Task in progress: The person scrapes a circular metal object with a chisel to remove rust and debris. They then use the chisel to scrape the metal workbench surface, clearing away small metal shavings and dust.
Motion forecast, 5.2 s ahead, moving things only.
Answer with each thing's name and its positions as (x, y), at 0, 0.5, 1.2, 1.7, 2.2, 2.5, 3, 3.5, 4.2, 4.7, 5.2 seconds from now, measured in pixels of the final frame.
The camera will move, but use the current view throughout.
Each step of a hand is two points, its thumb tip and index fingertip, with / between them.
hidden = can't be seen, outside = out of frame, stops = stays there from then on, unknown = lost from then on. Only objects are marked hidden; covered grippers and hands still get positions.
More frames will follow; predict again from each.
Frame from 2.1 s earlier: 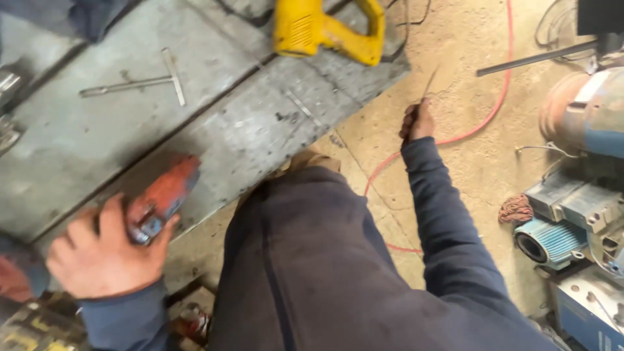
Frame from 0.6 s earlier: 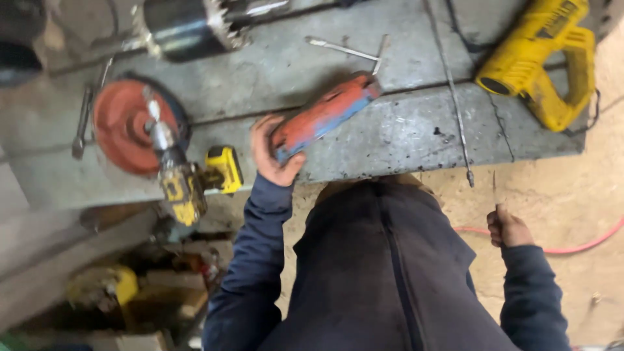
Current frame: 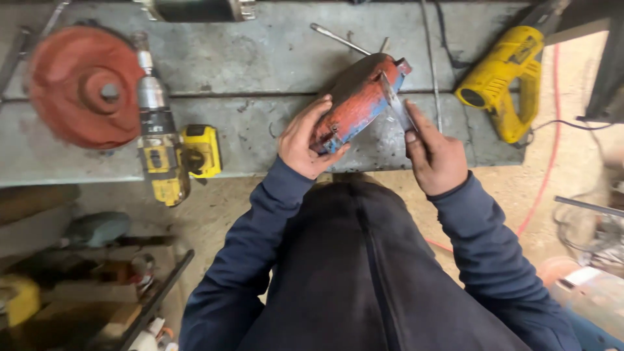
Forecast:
round red and grey metal end cover: (358, 100) (350, 100) (349, 101) (357, 111) (358, 116) (352, 117) (360, 120) stops
flat steel chisel blade: (396, 102) (344, 131) (343, 130) (384, 117) (413, 118) (405, 124) (414, 136) (407, 124) (405, 139) (396, 136) (391, 128)
left hand: (346, 142)/(325, 100) (345, 141)/(333, 103) (341, 146)/(334, 101) (333, 148)/(330, 106) (329, 147)/(328, 110) (325, 149)/(324, 111) (329, 153)/(331, 115) (329, 154)/(330, 115) (326, 153)/(326, 117) (332, 153)/(337, 116) (329, 151)/(333, 113)
right hand: (411, 135)/(414, 101) (381, 168)/(363, 135) (381, 160)/(374, 127) (402, 157)/(405, 118) (412, 148)/(427, 113) (408, 156)/(418, 123) (418, 162)/(426, 134) (407, 156)/(415, 128) (416, 172)/(421, 135) (411, 163)/(416, 130) (406, 163)/(414, 127)

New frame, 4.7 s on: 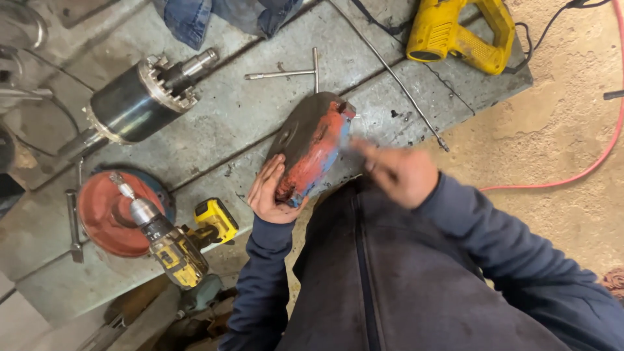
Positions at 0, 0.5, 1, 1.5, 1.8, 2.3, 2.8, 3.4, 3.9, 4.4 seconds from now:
flat steel chisel blade: (345, 144) (338, 139) (355, 110) (354, 118) (354, 132) (365, 131) (371, 136) (371, 132) (381, 132) (368, 150)
right hand: (376, 158)/(360, 129) (375, 158)/(356, 128) (387, 139)/(370, 111) (380, 148)/(364, 115) (374, 154)/(362, 127) (387, 157)/(376, 125) (390, 157)/(378, 126) (407, 161)/(385, 131) (411, 156)/(388, 130) (402, 181)/(375, 155)

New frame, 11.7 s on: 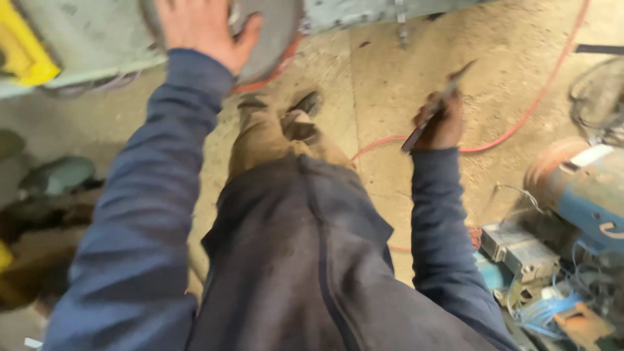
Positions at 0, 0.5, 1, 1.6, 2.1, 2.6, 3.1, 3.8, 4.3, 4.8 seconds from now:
round red and grey metal end cover: hidden (255, 2) (243, 15) (239, 19) (230, 18) (230, 20) (230, 20) (236, 22) (238, 19) (239, 14)
flat steel chisel blade: (439, 105) (445, 76) (443, 76) (330, 55) (313, 46) (315, 40) (316, 38) (317, 41) (332, 35) (310, 56)
right hand: (449, 94)/(455, 73) (452, 77)/(460, 58) (449, 78)/(455, 62) (339, 82)/(339, 46) (332, 82)/(321, 40) (344, 62)/(318, 32) (349, 51)/(322, 27) (348, 65)/(326, 32) (345, 68)/(341, 29) (311, 83)/(319, 66)

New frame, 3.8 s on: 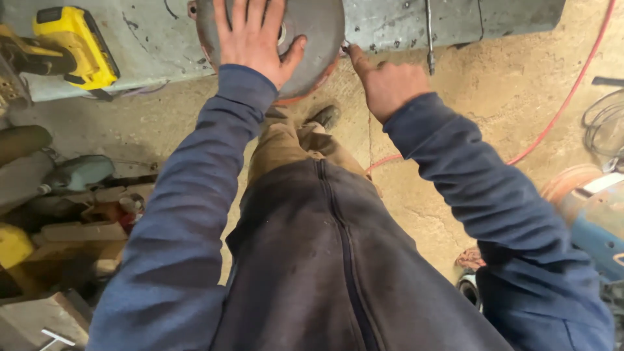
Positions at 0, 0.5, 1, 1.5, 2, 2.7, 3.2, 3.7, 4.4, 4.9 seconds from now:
round red and grey metal end cover: (273, 32) (282, 29) (288, 23) (311, 11) outside (321, 0) outside outside outside outside
flat steel chisel blade: (346, 50) (361, 44) (337, 64) (344, 61) (376, 126) (352, 140) (345, 140) (335, 143) (367, 114) (368, 133)
long thin steel socket rod: (429, 33) (429, 33) (429, 33) (429, 33) (429, 33) (429, 33) (429, 33) (429, 33) (429, 33) outside
left hand: (293, 41)/outside (296, 40)/outside (300, 33)/outside (306, 30)/outside (300, 48)/outside (327, 29)/(290, 13) outside outside outside (413, 51)/(415, 50)
right hand: (376, 73)/(355, 41) (371, 76)/(369, 38) (337, 90)/(346, 74) (344, 85)/(348, 79) (370, 139)/(365, 134) (351, 155)/(348, 151) (346, 154)/(350, 142) (337, 156)/(339, 147) (363, 130)/(366, 125) (368, 149)/(371, 142)

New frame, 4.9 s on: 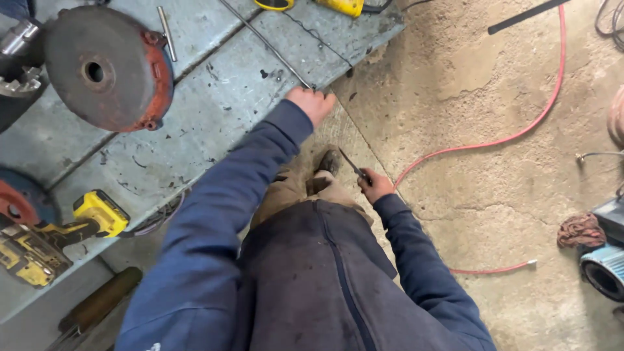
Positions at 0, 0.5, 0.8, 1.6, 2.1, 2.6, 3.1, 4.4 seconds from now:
flat steel chisel blade: (352, 165) (384, 60) (337, 75) (309, 130) (310, 85) (328, 61) (319, 77) (277, 96)
long thin steel socket rod: (265, 44) (294, 29) (285, 35) (256, 54) stops
left hand: (322, 102)/(324, 99) (317, 70)/(324, 36) (267, 149)/(263, 126) (255, 217)/(250, 203) (255, 221)/(248, 208) (257, 227)/(253, 217) (252, 234)/(247, 225) (219, 242)/(217, 233)
right hand: (358, 179)/(360, 169) (385, 80)/(384, 82) (356, 85)/(356, 87) (322, 137)/(322, 133) (326, 100)/(326, 97) (332, 90)/(335, 89) (323, 95)/(327, 91) (294, 108)/(297, 103)

